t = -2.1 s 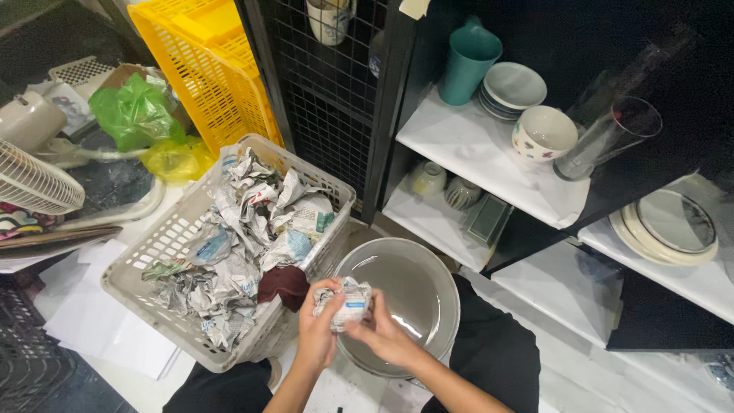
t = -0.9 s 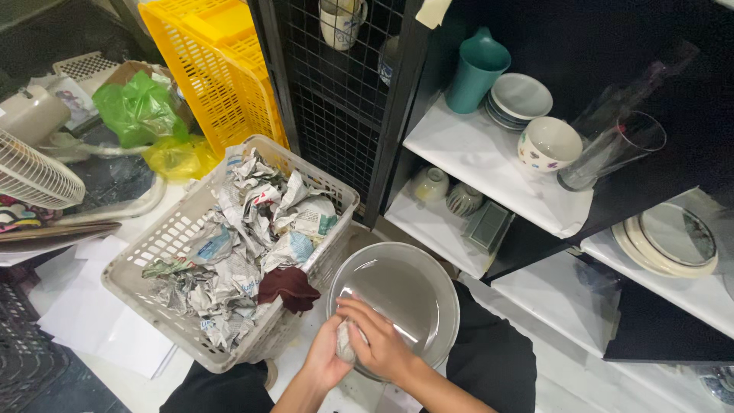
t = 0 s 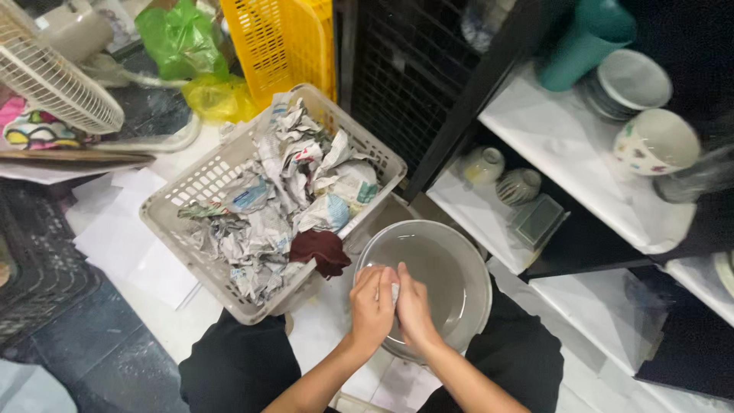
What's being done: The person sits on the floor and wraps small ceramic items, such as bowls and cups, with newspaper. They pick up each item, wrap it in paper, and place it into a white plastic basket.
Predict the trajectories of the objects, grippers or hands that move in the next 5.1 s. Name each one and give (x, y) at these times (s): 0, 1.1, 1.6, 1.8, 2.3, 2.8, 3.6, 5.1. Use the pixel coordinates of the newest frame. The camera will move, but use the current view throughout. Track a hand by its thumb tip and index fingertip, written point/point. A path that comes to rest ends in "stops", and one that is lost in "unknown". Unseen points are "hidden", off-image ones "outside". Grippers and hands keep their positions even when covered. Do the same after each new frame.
small newspaper-wrapped bundle: (393, 293) (342, 164) (350, 158) (346, 148) (370, 165) (369, 169) (369, 169) hidden
newspaper sheet with red lettering: (298, 151) (298, 151) (298, 151) (298, 151) (298, 151) (292, 151) (301, 178) (388, 219)
left hand: (386, 274)/(392, 278) (341, 188)/(329, 166) (342, 201)/(345, 187) (345, 205)/(348, 201) (339, 202)/(343, 192) (295, 175)/(287, 157) (276, 193)/(280, 164) (342, 237)/(354, 226)
right hand: (403, 266)/(383, 283) (342, 164)/(351, 154) (360, 179)/(350, 152) (348, 171)/(350, 139) (370, 176)/(374, 162) (317, 200)/(328, 179) (316, 175)/(312, 166) (470, 241)/(460, 235)

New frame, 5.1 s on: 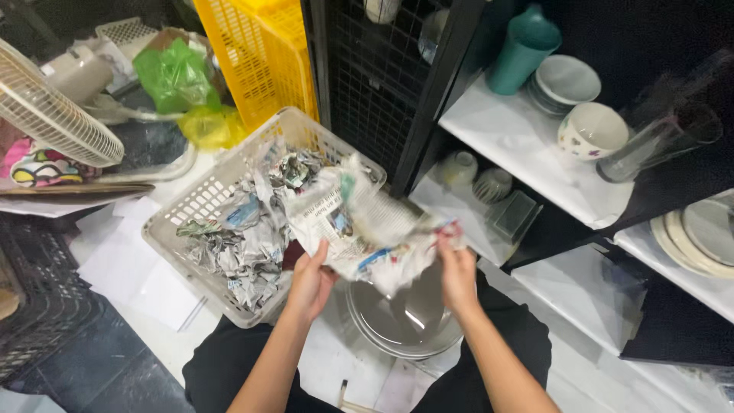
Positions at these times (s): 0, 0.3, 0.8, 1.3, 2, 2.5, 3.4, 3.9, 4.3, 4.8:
newspaper sheet with red lettering: (369, 227) (372, 226) (356, 236) (376, 223) (375, 226) (386, 239) (376, 238) (387, 250) (389, 246) (399, 249)
left hand: (323, 244)/(335, 234) (323, 242)/(333, 230) (311, 248)/(332, 236) (293, 243)/(312, 229) (339, 270)/(337, 240) (335, 262)/(323, 227) (337, 276)/(346, 246) (346, 288)/(366, 255) (374, 283)/(380, 256) (375, 294)/(385, 252)
right hand: (443, 238)/(434, 233) (446, 237)/(434, 228) (387, 280)/(437, 213) (475, 228)/(462, 223) (420, 245)/(414, 237) (439, 240)/(438, 228) (405, 270)/(421, 234) (430, 265)/(440, 237) (418, 272)/(420, 245) (555, 155)/(612, 116)

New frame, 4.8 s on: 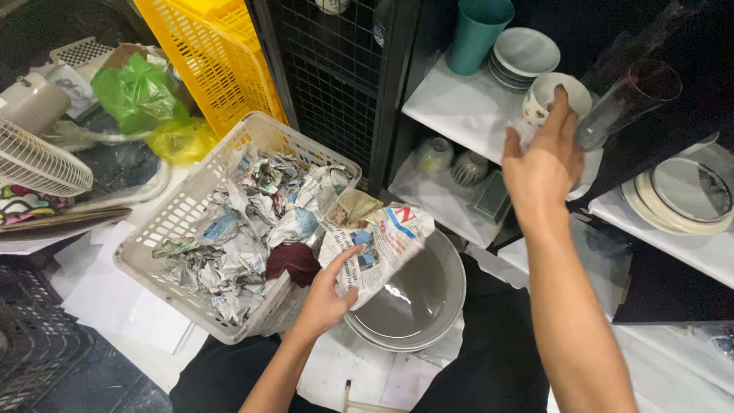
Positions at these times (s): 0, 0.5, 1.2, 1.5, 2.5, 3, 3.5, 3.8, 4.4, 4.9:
newspaper sheet with red lettering: (373, 243) (394, 254) (363, 240) (333, 227) (344, 245) (319, 249) (337, 258) (330, 256) (346, 264) (343, 264)
white cup with colorful pattern: (555, 102) (547, 110) (427, 192) (388, 250) (361, 282) (351, 293) (357, 287) (359, 285) (373, 297) hidden
left hand: (354, 291)/(360, 248) (394, 298)/(406, 271) (393, 299)/(379, 246) (361, 290)/(347, 253) (340, 290)/(354, 272) (348, 288)/(352, 273) (346, 293)/(352, 276) (348, 294)/(353, 275) (362, 306)/(367, 289) (343, 288)/(358, 281)
right hand: (512, 131)/(561, 86) (520, 133)/(544, 125) (412, 229)/(440, 222) (377, 281)/(400, 266) (367, 309)/(354, 267) (348, 333)/(345, 279) (391, 274)/(384, 266) (399, 305)/(379, 271) (366, 356)/(358, 295) (348, 339)/(353, 295)

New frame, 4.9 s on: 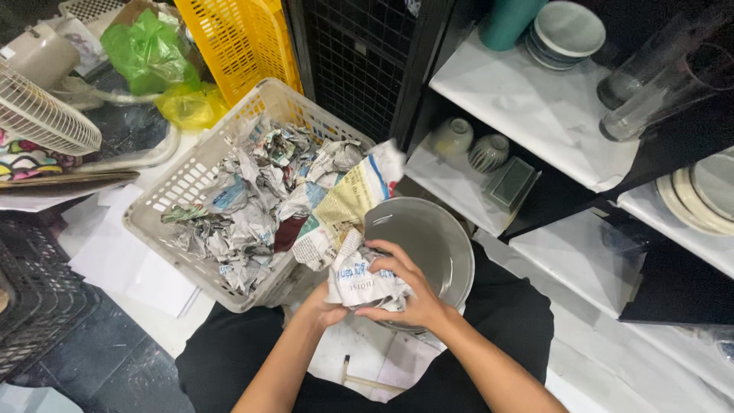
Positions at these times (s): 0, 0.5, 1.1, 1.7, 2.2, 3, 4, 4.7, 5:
newspaper sheet with red lettering: (358, 241) (361, 249) (367, 251) (375, 245) (379, 255) (372, 254) (349, 250) (364, 257) (377, 256)
left hand: (355, 265)/(370, 259) (366, 272)/(379, 274) (367, 285)/(375, 272) (350, 259)/(360, 251) (377, 291)/(376, 262) (344, 254)/(362, 249) (331, 242)/(353, 234) (349, 255)/(361, 248) (381, 285)/(363, 249)
right hand: (363, 314)/(370, 271) (384, 329)/(370, 267) (375, 326)/(388, 284) (374, 306)/(374, 263) (384, 280)/(399, 255) (408, 239)/(404, 227) (402, 258)/(384, 252) (379, 262)/(374, 245) (395, 255)/(392, 234)

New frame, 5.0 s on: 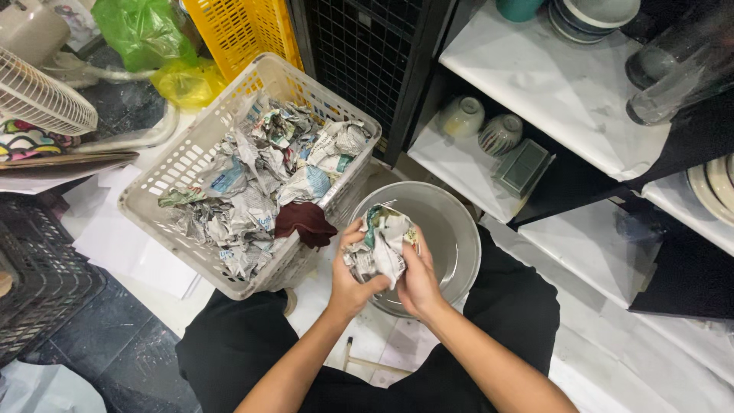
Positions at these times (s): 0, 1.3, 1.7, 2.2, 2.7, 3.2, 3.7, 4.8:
newspaper sheet with red lettering: (381, 243) (368, 268) (382, 256) (378, 259) (371, 257) (321, 209) (304, 148) (321, 171)
left hand: (385, 273)/(367, 236) (359, 242)/(369, 230) (364, 248)/(379, 229) (402, 289)/(382, 232) (395, 271)/(387, 241) (334, 207)/(331, 189) (326, 174)/(300, 129) (314, 187)/(320, 145)
right hand: (400, 242)/(396, 220) (347, 306)/(366, 243) (357, 279)/(379, 234) (382, 258)/(386, 230) (399, 241)/(379, 226) (349, 210)/(345, 183) (301, 159)/(296, 122) (327, 181)/(331, 155)

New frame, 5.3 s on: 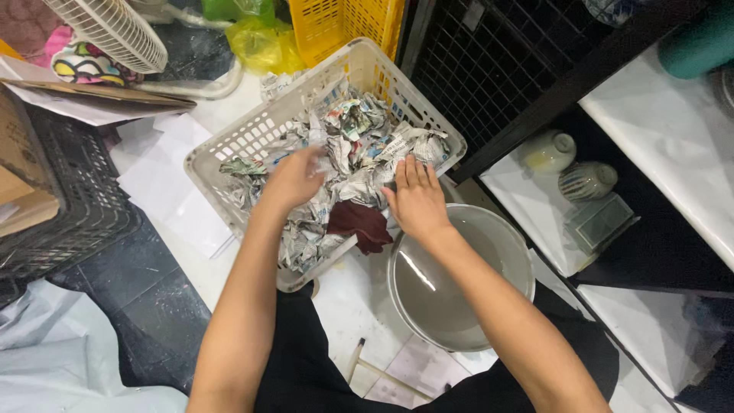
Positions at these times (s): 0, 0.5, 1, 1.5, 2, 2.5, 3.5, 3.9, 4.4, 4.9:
newspaper piece with blue print: (312, 204) (309, 198) (308, 209) (335, 200) (406, 216) (440, 231) (461, 266) (447, 235) (472, 237) (496, 293)
left hand: (325, 180)/(322, 156) (304, 240)/(311, 213) (305, 191)/(300, 193) (328, 181)/(326, 158) (378, 208)/(384, 194) (393, 226)/(417, 235) (433, 280)/(439, 266) (443, 285)/(454, 241) (460, 287)/(472, 248) (485, 342)/(517, 311)
right hand: (385, 189)/(404, 161) (382, 194)/(406, 157) (371, 194)/(380, 156) (351, 196)/(354, 190) (442, 220)/(438, 202) (537, 241)/(490, 233) (485, 270)/(494, 243) (481, 276)/(504, 250) (498, 302)/(511, 266) outside

